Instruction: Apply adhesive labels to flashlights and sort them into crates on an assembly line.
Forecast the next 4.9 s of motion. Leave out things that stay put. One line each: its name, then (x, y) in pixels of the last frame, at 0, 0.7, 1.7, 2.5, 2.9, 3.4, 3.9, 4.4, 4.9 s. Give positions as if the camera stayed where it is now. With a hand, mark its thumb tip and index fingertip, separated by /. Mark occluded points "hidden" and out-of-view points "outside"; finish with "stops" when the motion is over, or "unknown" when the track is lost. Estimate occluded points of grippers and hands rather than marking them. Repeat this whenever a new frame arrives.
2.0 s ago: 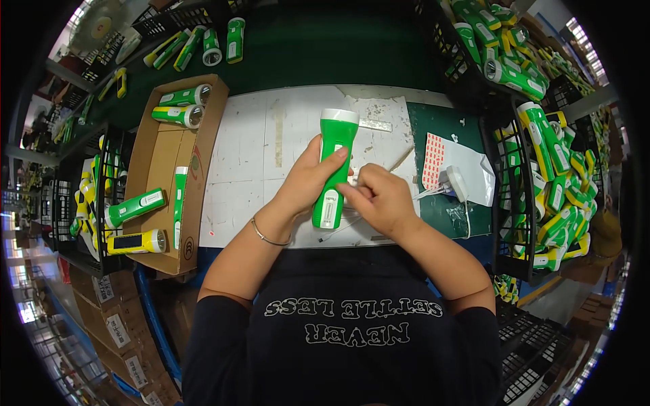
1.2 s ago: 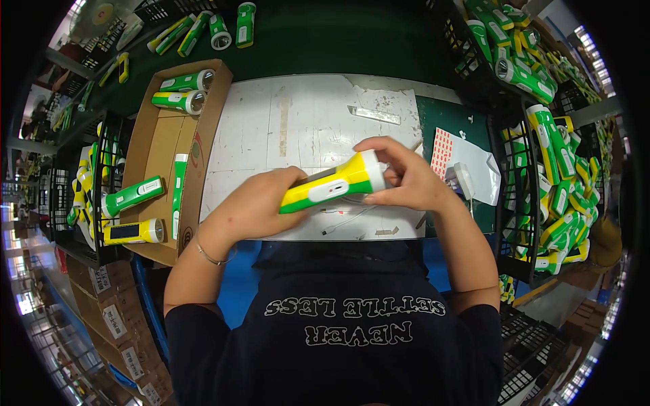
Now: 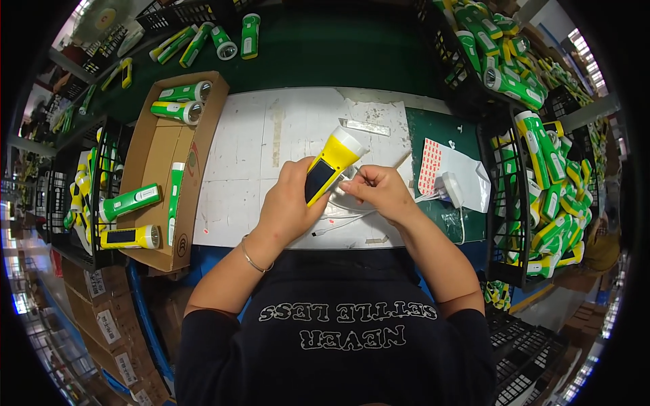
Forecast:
green and yellow flashlight: (331, 167) (336, 168) (332, 167) (298, 165) (317, 171) (316, 162) (547, 161) (595, 193) hidden
green and yellow flashlight: (175, 202) (175, 202) (175, 202) (175, 202) (175, 202) (175, 202) (175, 202) (167, 174) (171, 176)
white multi-head charging cable: (361, 212) (361, 213) (360, 214) (389, 207) (365, 214) (374, 217) (411, 222) stops
left hand: (326, 197)/(313, 162) (337, 201)/(323, 167) (327, 192)/(312, 161) (307, 193)/(286, 165) (322, 202)/(305, 174) (313, 184)/(298, 156) (258, 153)/(254, 109) (161, 174)/(149, 165) (169, 153)/(173, 148)
right hand: (341, 187)/(352, 194) (350, 187)/(362, 193) (346, 193)/(359, 199) (320, 201)/(325, 189) (338, 183)/(338, 186) (343, 192)/(343, 196) (520, 212)/(522, 204) (589, 199)/(584, 213) (594, 146)/(598, 153)

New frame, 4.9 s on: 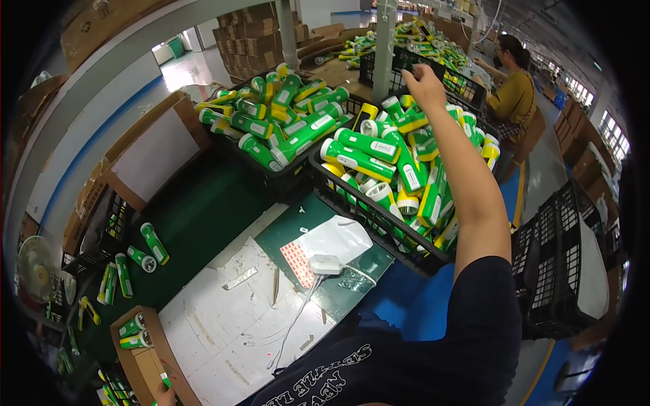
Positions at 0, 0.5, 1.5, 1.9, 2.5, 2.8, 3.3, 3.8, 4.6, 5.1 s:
green and yellow flashlight: (166, 383) (182, 334) (236, 319) (229, 330) (244, 321) (243, 332) (228, 339) (236, 326) (232, 320) (257, 184)
white multi-head charging cable: (291, 327) (291, 327) (291, 327) (291, 327) (291, 327) (291, 327) (295, 310) (276, 331) (284, 329) (280, 318)
left hand: (152, 370)/(154, 365) (153, 322)/(176, 312) (226, 303)/(236, 298) (210, 309)/(223, 302) (255, 333)/(235, 315) (240, 362)/(228, 348) (241, 341)/(222, 328) (251, 333)/(228, 319) (241, 329)/(213, 316) (172, 356)/(154, 335)
right hand: (401, 74)/(413, 69) (225, 299)/(222, 278) (261, 327)/(261, 325) (271, 363)/(281, 352) (257, 322)/(238, 296) (269, 324)/(242, 297) (255, 329)/(254, 322) (249, 321)/(254, 323) (256, 325)/(261, 325) (295, 209)/(311, 206)

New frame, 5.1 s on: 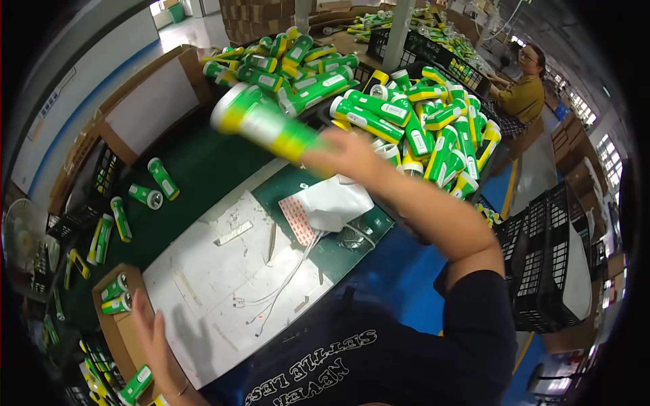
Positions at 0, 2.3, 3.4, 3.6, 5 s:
green and yellow flashlight: (136, 385) (242, 267) (242, 278) (231, 278) (224, 293)
white multi-head charging cable: (284, 282) (284, 282) (284, 282) (284, 282) (293, 271)
left hand: (156, 320)/(138, 296) (210, 261)/(229, 249) (205, 269)/(220, 263) (188, 271)/(204, 263) (226, 307)/(216, 296)
right hand: (309, 158)/(322, 159) (255, 289)/(256, 301) (277, 322)/(281, 316) (284, 346)/(290, 336) (248, 306)/(248, 294)

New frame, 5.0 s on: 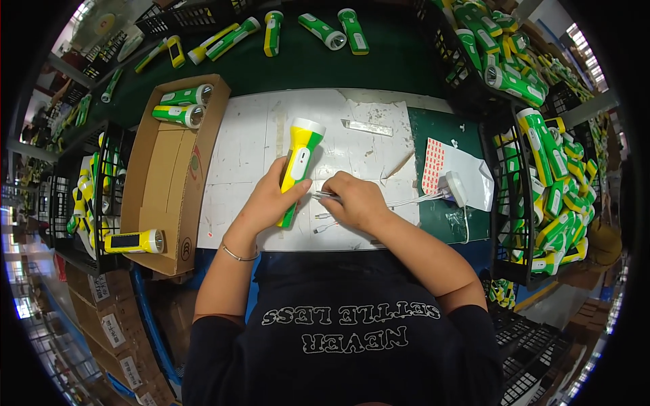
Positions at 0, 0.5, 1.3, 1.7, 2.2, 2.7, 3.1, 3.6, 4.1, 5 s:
green and yellow flashlight: (297, 171) (336, 162) (427, 130) (566, 216) (576, 212) (567, 243) hidden hidden hidden hidden
green and yellow flashlight: (178, 115) (178, 115) (178, 115) (178, 115) (178, 115) (178, 115) (178, 115) (177, 114) (246, 117) (347, 167)
white multi-head charging cable: (396, 204) (373, 206) (383, 207) stops
left hand: (310, 189)/(300, 170) (339, 193)/(326, 156) (327, 153)/(317, 106) (154, 145)/(141, 133) (163, 157)/(150, 150) (162, 146)/(139, 137) (161, 162)/(159, 149) (176, 125)/(168, 108) (247, 95)/(263, 97) (346, 140)/(354, 144)
right hand: (325, 202)/(333, 191) (351, 177)/(357, 185) (433, 207)/(442, 191) (560, 260)/(550, 229) (566, 247)/(559, 229) (563, 252)/(558, 269) (539, 219)/(543, 221) (501, 184)/(502, 188) (420, 181)/(426, 178) (359, 196)/(366, 193)

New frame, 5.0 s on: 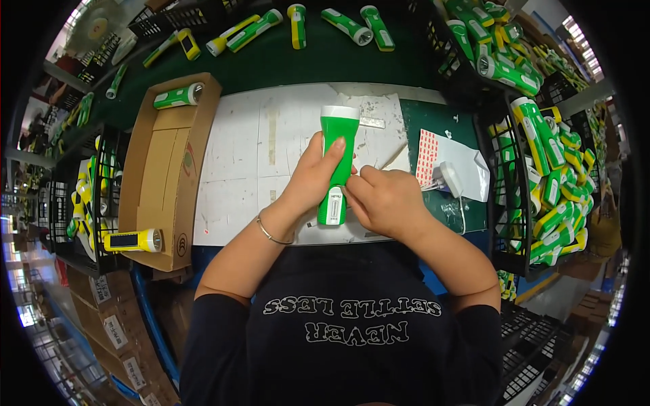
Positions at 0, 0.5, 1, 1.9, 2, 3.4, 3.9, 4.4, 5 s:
green and yellow flashlight: (336, 165) (330, 168) (349, 174) (316, 162) (313, 160) (312, 138) (563, 164) (582, 181) (575, 177)
white multi-head charging cable: (425, 190) (425, 190) (425, 190) (393, 200) (353, 209) (447, 210) stops
left hand: (336, 139)/(345, 142) (330, 144)/(333, 142) (343, 198)/(338, 166) (315, 198)/(300, 165) (313, 195)/(296, 162) (322, 166)/(307, 139) (300, 138)/(311, 118) (302, 138)/(312, 126) (310, 139)/(320, 131)
right hand: (350, 194)/(358, 190) (331, 211)/(357, 211) (361, 188)/(361, 144) (331, 188)/(334, 180) (337, 184)/(341, 177) (331, 202)/(341, 175) (546, 194)/(547, 206) (567, 211)/(569, 224) (555, 172)/(559, 183)

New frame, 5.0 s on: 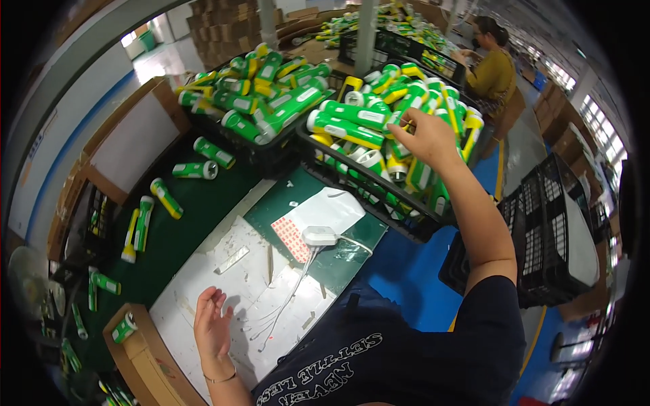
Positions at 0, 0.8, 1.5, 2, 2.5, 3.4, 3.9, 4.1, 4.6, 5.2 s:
green and yellow flashlight: (195, 171) (207, 176) (232, 286) (239, 282) (242, 296) (253, 301) (230, 293) (239, 289) (242, 287) (232, 286)
white multi-head charging cable: (288, 297) (288, 297) (288, 297) (288, 297) (288, 297) (288, 297) (253, 324) (242, 317) (252, 317) (254, 314)
left hand: (209, 303)/(212, 290) (188, 309)/(191, 299) (199, 279)/(219, 273) (208, 282)/(225, 279) (203, 295)/(213, 285) (238, 344)/(224, 330) (237, 322)/(214, 311) (244, 319)/(219, 308) (242, 318)/(215, 308) (230, 313)/(205, 307)
right hand: (387, 131)/(403, 129) (199, 180)/(192, 159) (239, 272)/(235, 261) (247, 300)/(247, 296) (273, 347)/(279, 336) (261, 309)/(229, 282) (246, 304)/(246, 299) (239, 295)/(238, 292) (245, 296)/(247, 295) (249, 300)/(251, 300)

